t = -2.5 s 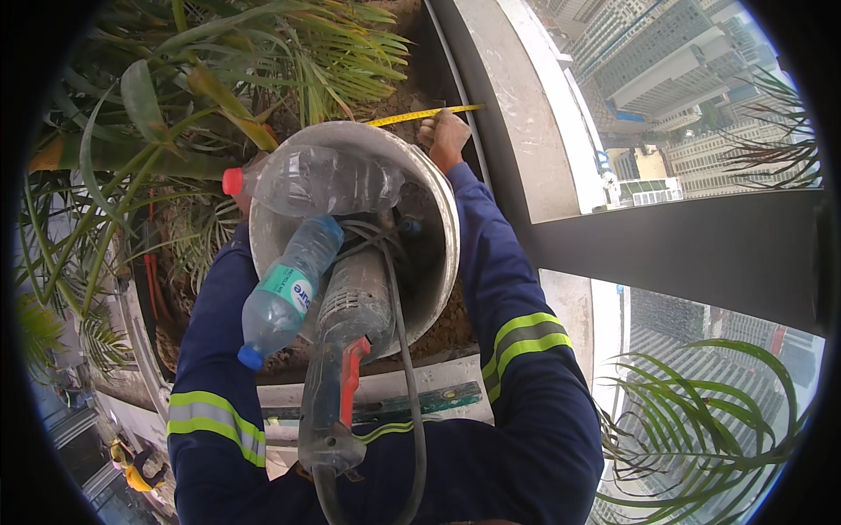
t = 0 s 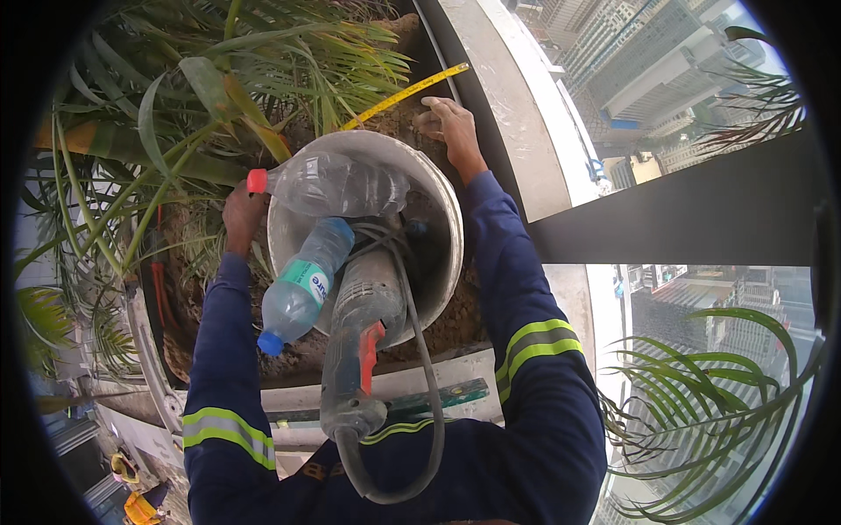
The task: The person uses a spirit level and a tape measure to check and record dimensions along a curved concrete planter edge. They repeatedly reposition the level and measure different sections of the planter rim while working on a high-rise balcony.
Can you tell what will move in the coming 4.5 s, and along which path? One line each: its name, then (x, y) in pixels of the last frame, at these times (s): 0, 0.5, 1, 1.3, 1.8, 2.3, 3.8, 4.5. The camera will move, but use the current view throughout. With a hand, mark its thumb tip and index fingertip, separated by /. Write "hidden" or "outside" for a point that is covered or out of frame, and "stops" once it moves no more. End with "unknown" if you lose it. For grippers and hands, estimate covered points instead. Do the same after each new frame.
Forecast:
yellow tape measure: (388, 102) (249, 159) (295, 364) (461, 319) (458, 226) (473, 214) (460, 219) (461, 221)
left hand: (257, 188)/(252, 189) (227, 257)/(224, 267) (335, 454)/(331, 445) (444, 392)/(430, 390) (511, 292)/(484, 295) (517, 293)/(491, 290) (508, 291)/(491, 288) (507, 291)/(489, 289)
right hand: (433, 102)/(423, 103) (513, 218)/(500, 215) (540, 335)/(540, 327) (520, 327)/(520, 329) (517, 325)/(512, 327) (513, 330)/(508, 328) stops

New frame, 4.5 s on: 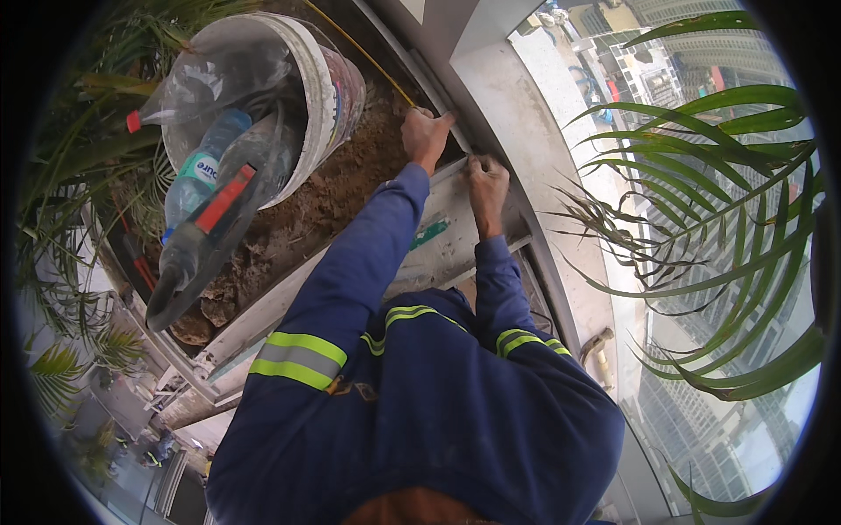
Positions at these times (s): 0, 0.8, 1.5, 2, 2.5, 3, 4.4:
yellow tape measure: (373, 63) (373, 54) (320, 256) (66, 123) outside (259, 18) (279, 15)
left hand: (451, 115)/(432, 120) (454, 114)/(431, 125) (307, 339)/(290, 337) (70, 244)/(81, 255) (194, 42)/(186, 46) (213, 59)/(210, 63) (224, 69)/(227, 68)
right hand: (473, 158)/(470, 160) (477, 161)/(480, 157) (348, 190)/(344, 201) unknown

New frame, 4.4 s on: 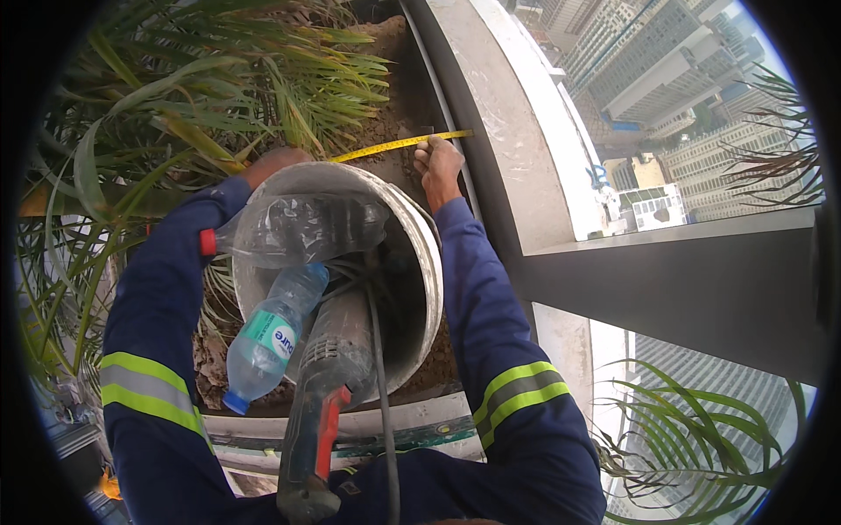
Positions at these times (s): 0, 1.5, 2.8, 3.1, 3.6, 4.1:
yellow tape measure: (384, 147) (462, 399) (481, 270) stops
left hand: (310, 176)/(312, 174) (446, 451)/(434, 447) (504, 332)/(484, 331) stops
right hand: (433, 138)/(428, 139) (515, 369)/(518, 360) (509, 367)/(505, 362) stops

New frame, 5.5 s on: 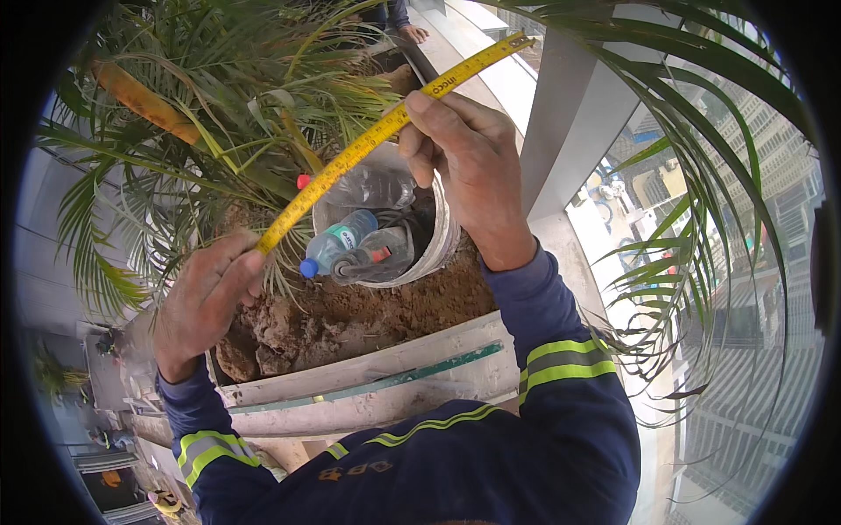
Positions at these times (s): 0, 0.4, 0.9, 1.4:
yellow tape measure: (355, 152) (380, 133) (391, 142) (397, 155)
left hand: (258, 257)/(263, 271) (318, 152)/(314, 153) (335, 153)/(333, 153) (345, 168)/(341, 164)
right hand: (413, 106)/(392, 127) (426, 116)/(425, 119) (423, 134)/(419, 136) (430, 143)/(427, 146)

